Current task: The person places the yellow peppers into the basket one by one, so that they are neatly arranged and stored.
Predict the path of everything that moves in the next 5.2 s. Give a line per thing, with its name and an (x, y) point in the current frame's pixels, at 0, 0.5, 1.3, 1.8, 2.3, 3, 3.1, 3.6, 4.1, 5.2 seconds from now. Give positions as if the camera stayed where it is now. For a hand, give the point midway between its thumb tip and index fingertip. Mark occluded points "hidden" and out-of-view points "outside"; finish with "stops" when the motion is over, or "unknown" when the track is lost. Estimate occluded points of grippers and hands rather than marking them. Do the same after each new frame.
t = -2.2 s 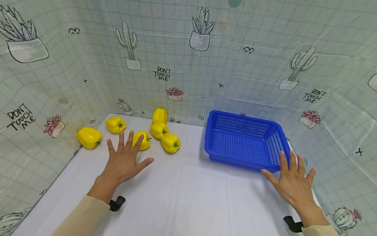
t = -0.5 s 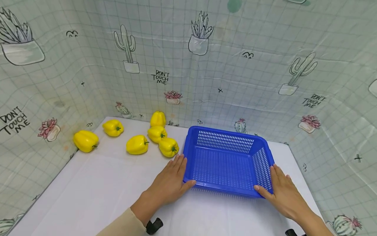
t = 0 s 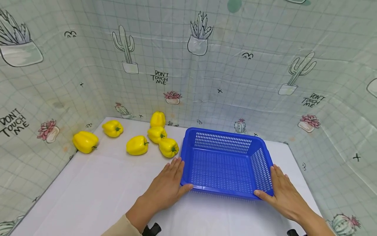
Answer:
yellow bell pepper: (137, 146) (137, 146) (139, 145) (139, 149) (140, 150) (146, 146) (149, 144) (186, 136) (221, 142) (246, 158)
left hand: (189, 172) (178, 165) (144, 142) (145, 148) (144, 150) (151, 144) (153, 142) (188, 135) (222, 143) (248, 158)

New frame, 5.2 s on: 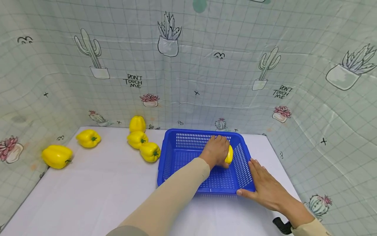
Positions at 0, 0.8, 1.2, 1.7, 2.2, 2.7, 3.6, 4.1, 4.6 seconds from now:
yellow bell pepper: (150, 152) (150, 152) (150, 152) (150, 152) (150, 152) (150, 152) (148, 155) (145, 157) (147, 160)
left hand: (229, 154) (228, 155) (228, 154) (229, 142) (185, 124) (153, 145) (149, 154) (146, 157) (149, 156)

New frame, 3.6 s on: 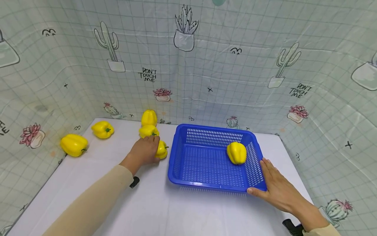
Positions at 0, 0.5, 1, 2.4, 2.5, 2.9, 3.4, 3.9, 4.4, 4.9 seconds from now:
yellow bell pepper: (160, 149) (157, 151) (159, 154) (192, 134) (199, 135) (214, 143) (214, 150) stops
left hand: (160, 149) (157, 151) (160, 151) (194, 134) (200, 136) (214, 143) (215, 149) stops

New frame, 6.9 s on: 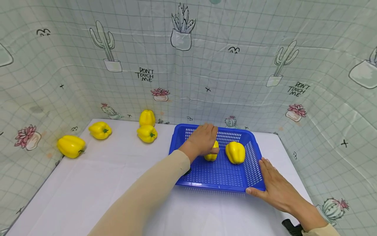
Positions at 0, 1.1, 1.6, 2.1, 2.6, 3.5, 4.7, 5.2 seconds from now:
yellow bell pepper: (147, 134) hidden (150, 134) (150, 134) (150, 135) (149, 142) (148, 146) (151, 140)
left hand: (218, 140) (163, 126) (151, 130) (148, 133) (151, 132) (151, 141) (152, 146) (154, 137)

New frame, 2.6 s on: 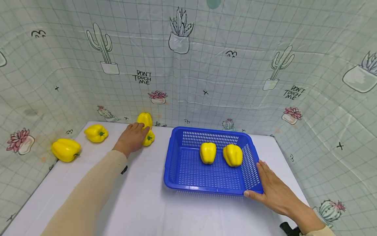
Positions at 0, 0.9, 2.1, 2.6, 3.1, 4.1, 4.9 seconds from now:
yellow bell pepper: (147, 138) (146, 144) (145, 149) (148, 142) (160, 135) (189, 144) (188, 150)
left hand: (148, 135) (148, 144) (149, 149) (152, 140) (164, 134) (193, 145) (190, 150)

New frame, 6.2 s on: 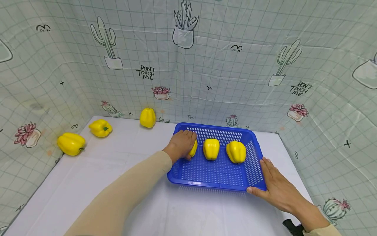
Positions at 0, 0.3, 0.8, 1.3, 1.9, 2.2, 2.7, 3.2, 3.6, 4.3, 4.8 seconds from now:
yellow bell pepper: (148, 117) (148, 117) (148, 117) (148, 117) (148, 117) (150, 117) (153, 116) (152, 115) (151, 117) (154, 124) (154, 134)
left hand: (194, 148) (194, 148) (199, 143) (197, 138) (179, 122) (165, 114) (156, 113) (156, 115) (155, 117) (156, 122) (155, 133)

